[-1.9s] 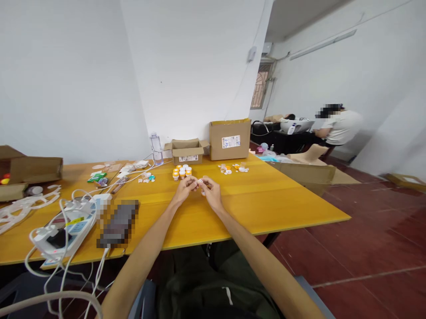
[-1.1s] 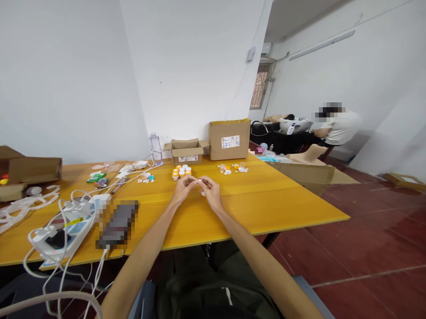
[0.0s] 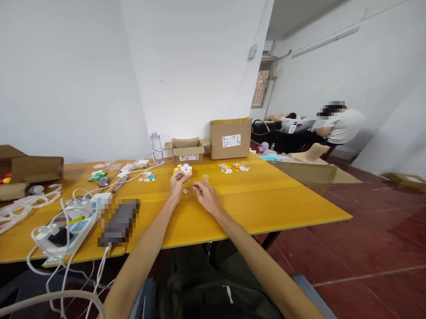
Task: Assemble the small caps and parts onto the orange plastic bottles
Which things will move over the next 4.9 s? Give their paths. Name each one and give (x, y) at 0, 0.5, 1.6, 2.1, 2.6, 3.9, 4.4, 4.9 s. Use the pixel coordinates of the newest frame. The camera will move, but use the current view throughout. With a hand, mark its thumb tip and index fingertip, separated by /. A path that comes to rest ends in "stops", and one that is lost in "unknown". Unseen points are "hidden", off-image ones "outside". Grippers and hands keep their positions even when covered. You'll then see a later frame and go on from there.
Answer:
small white plastic part: (186, 175) (185, 174) (195, 177) (199, 180) stops
left hand: (189, 175)/(184, 176) (189, 175)/(182, 176) (198, 179)/(194, 181) (203, 184)/(196, 185) stops
right hand: (194, 188)/(188, 188) (188, 197)/(184, 199) (200, 180)/(197, 184) (203, 180)/(197, 178) (201, 180)/(195, 181) stops

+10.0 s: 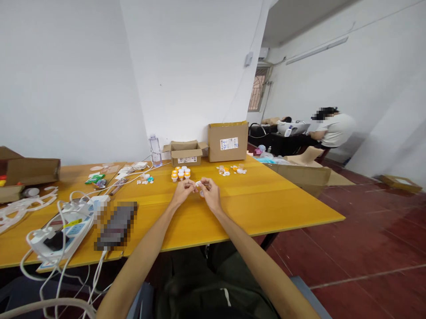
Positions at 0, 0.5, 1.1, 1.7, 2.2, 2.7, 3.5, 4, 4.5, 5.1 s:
small white plastic part: (197, 184) (197, 183) (197, 184) (197, 183) (198, 183) (198, 184) (210, 170) hidden hidden (206, 178)
left hand: (199, 186)/(197, 188) (196, 189)/(197, 188) (201, 187)/(199, 188) (200, 186)/(198, 189) (198, 185)/(197, 185) (198, 185)/(195, 186) (209, 192)/(207, 190) unknown
right hand: (198, 182)/(199, 183) (196, 183)/(196, 185) (196, 184)/(195, 185) (196, 183)/(194, 185) (197, 182)/(194, 185) (196, 183)/(193, 186) (210, 168)/(208, 171) unknown

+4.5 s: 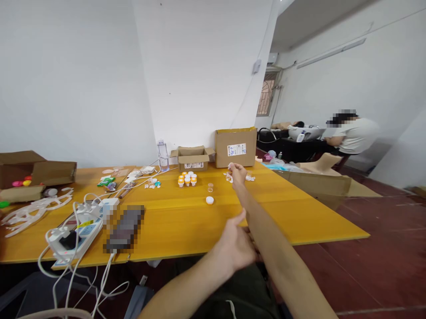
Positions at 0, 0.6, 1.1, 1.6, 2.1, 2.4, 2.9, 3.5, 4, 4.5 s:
small white plastic part: hidden (213, 184) (208, 190) (204, 189) (209, 196) (214, 194) (211, 197) stops
left hand: (245, 210)/(262, 224) (209, 187)/(207, 185) (212, 193)/(210, 190) (209, 193)/(205, 191) (215, 201)/(213, 199) (214, 206)/(212, 194) (215, 207)/(214, 199) (216, 208)/(214, 202) stops

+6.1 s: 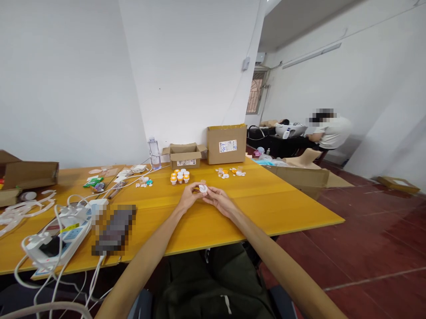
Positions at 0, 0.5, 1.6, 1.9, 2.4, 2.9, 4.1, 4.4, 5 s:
left hand: (207, 193)/(206, 186) (207, 194)/(205, 188) (205, 196)/(206, 192) (205, 196)/(206, 189) (206, 195)/(206, 190) (207, 196)/(205, 188) (205, 195)/(206, 190) (203, 193)/(203, 188) (198, 196)/(197, 189)

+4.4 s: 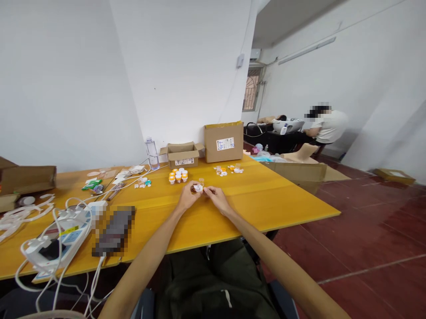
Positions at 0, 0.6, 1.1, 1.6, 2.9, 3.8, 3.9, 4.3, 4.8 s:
left hand: (201, 192)/(202, 187) (198, 195)/(196, 188) (200, 195)/(196, 189) (201, 198)/(199, 192) (197, 194)/(193, 188) (201, 195)/(197, 189) stops
right hand: (202, 189)/(202, 194) (203, 187)/(197, 183) (202, 186)/(196, 183) (198, 190)/(195, 191) (202, 185)/(201, 181) (196, 189)/(196, 184) stops

